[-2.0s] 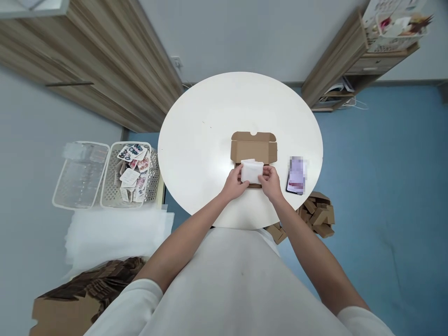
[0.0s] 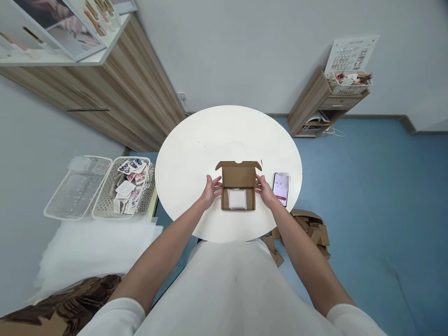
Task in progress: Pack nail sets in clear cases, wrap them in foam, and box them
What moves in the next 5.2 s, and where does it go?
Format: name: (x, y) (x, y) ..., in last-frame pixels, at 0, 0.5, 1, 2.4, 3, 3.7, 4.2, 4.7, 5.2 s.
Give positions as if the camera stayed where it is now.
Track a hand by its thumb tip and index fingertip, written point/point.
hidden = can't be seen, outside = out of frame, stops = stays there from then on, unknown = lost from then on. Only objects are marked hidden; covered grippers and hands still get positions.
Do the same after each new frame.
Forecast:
brown cardboard mailer box: (238, 190) (238, 198) (237, 202) (234, 199) (233, 198) (232, 197) (232, 196) (233, 202) (224, 214)
left hand: (207, 176)/(223, 177) (212, 182)/(225, 184) (225, 207)/(226, 200) (222, 207)/(219, 193) (220, 199)/(217, 187) (220, 199)/(219, 189) (216, 193)/(215, 189) (218, 209)/(217, 198) (212, 225)/(212, 210)
right hand: (264, 177)/(253, 175) (268, 182)/(254, 183) (250, 209)/(252, 196) (255, 201)/(254, 193) (253, 188)/(254, 201) (253, 186)/(253, 200) (252, 193)/(251, 187) (250, 207)/(250, 196) (237, 227)/(243, 213)

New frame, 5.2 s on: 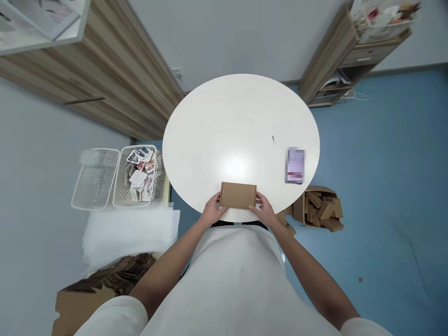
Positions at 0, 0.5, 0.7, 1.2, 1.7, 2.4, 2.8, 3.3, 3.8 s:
brown cardboard mailer box: (238, 195) (235, 205) (241, 206) (298, 223) (378, 254) hidden hidden hidden hidden
left hand: (226, 207)/(224, 192) (225, 204)/(224, 192) (228, 206)/(229, 193) (283, 223)/(286, 202) (358, 249)/(368, 234) (332, 247)/(330, 234) (279, 225)/(278, 212) (230, 214)/(228, 203) (208, 225)/(206, 218)
right hand: (251, 207)/(256, 193) (244, 217)/(249, 203) (249, 223)/(255, 209) (306, 243)/(314, 233) (386, 272)/(388, 268) (359, 252)/(359, 251) (311, 220)/(317, 209) (247, 215)/(247, 206) (226, 202)/(226, 199)

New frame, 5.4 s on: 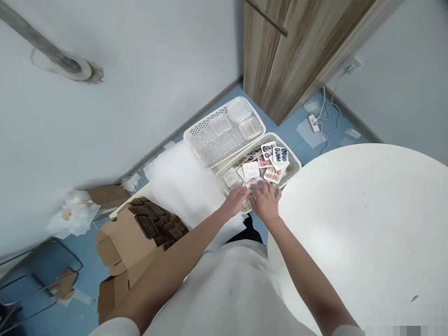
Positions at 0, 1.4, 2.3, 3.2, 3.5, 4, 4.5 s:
pink press-on nail card: hidden (253, 260) outside (329, 317) (317, 298) (294, 241) (293, 228)
left hand: (248, 189)/(250, 190) (239, 261)/(248, 252) outside (326, 329)/(325, 299) (310, 308)/(318, 282) (284, 242)/(290, 230) (284, 234)/(288, 218)
right hand: (251, 196)/(253, 186) (256, 277)/(260, 261) outside (345, 335)/(334, 315) (331, 312)/(325, 292) (301, 252)/(304, 238) (290, 239)/(308, 227)

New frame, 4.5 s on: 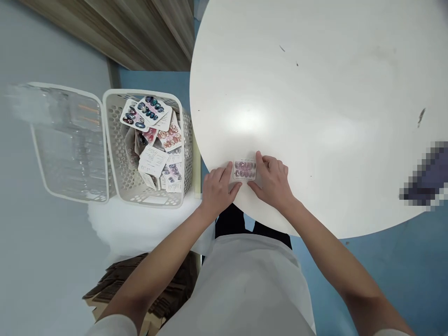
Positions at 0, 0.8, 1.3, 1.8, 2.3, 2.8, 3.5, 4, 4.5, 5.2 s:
pink press-on nail card: (244, 170) (230, 150) (226, 148) stops
clear hinged plastic case: hidden hidden hidden hidden hidden hidden hidden hidden (54, 120) outside
left hand: (240, 183)/(233, 165) (229, 176)/(224, 157) (228, 174)/(221, 153) (229, 177)/(223, 158) (234, 243)/(229, 223) (190, 308)/(181, 285) (81, 285)/(84, 251) (22, 142)/(21, 128) (26, 126)/(22, 121) outside/(3, 234)
right hand: (251, 182)/(256, 154) (236, 173)/(232, 157) (233, 170)/(230, 155) (234, 175)/(231, 158) (242, 240)/(229, 224) (206, 287)/(184, 278) (123, 221)/(108, 206) (37, 117)/(25, 98) (59, 112)/(44, 86) outside/(5, 190)

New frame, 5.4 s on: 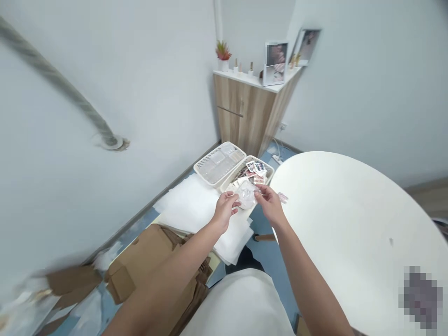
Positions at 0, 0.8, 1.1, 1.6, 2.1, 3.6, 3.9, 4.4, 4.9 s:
clear hinged plastic case: (246, 195) (371, 282) (398, 292) (417, 301) (402, 295) (389, 301) (382, 288) (365, 278) (345, 254)
left hand: (239, 196)/(235, 194) (361, 281)/(352, 278) (394, 296)/(382, 293) (424, 301)/(399, 281) (408, 290)/(390, 271) (367, 310)/(381, 278) (362, 306)/(376, 273) (352, 298)/(358, 266) (334, 270)/(338, 245)
right hand: (257, 192)/(257, 186) (421, 308)/(384, 273) (444, 318)/(408, 279) (412, 315)/(418, 286) (416, 328)/(414, 300) (438, 318)/(409, 301) (414, 303)/(394, 283) (388, 312)/(378, 281) (360, 275)/(356, 259)

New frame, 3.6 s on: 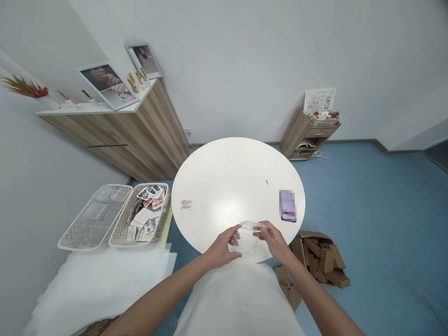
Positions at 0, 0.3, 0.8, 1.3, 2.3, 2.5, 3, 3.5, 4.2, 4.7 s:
pink press-on nail card: (186, 204) (186, 204) (186, 204) (186, 204) (186, 204) (186, 204) (186, 204) (187, 206) (199, 211) (230, 218)
clear hinged plastic case: (247, 238) (247, 230) (243, 229) (240, 216) (239, 210) stops
left hand: (240, 256)/(242, 225) (240, 254)/(239, 224) (239, 251)/(237, 224) (236, 235)/(233, 213) (234, 227)/(229, 211) (227, 229)/(223, 214) (184, 215)/(181, 203) (184, 213)/(184, 201) (194, 219)/(196, 204) (224, 226)/(226, 211)
right hand: (261, 229)/(255, 228) (257, 227)/(255, 219) (252, 244)/(254, 223) (246, 226)/(248, 214) (246, 221)/(248, 209) (246, 217)/(249, 205) (202, 213)/(204, 203) (193, 212)/(196, 201) (205, 219)/(207, 205) (236, 228)/(236, 213)

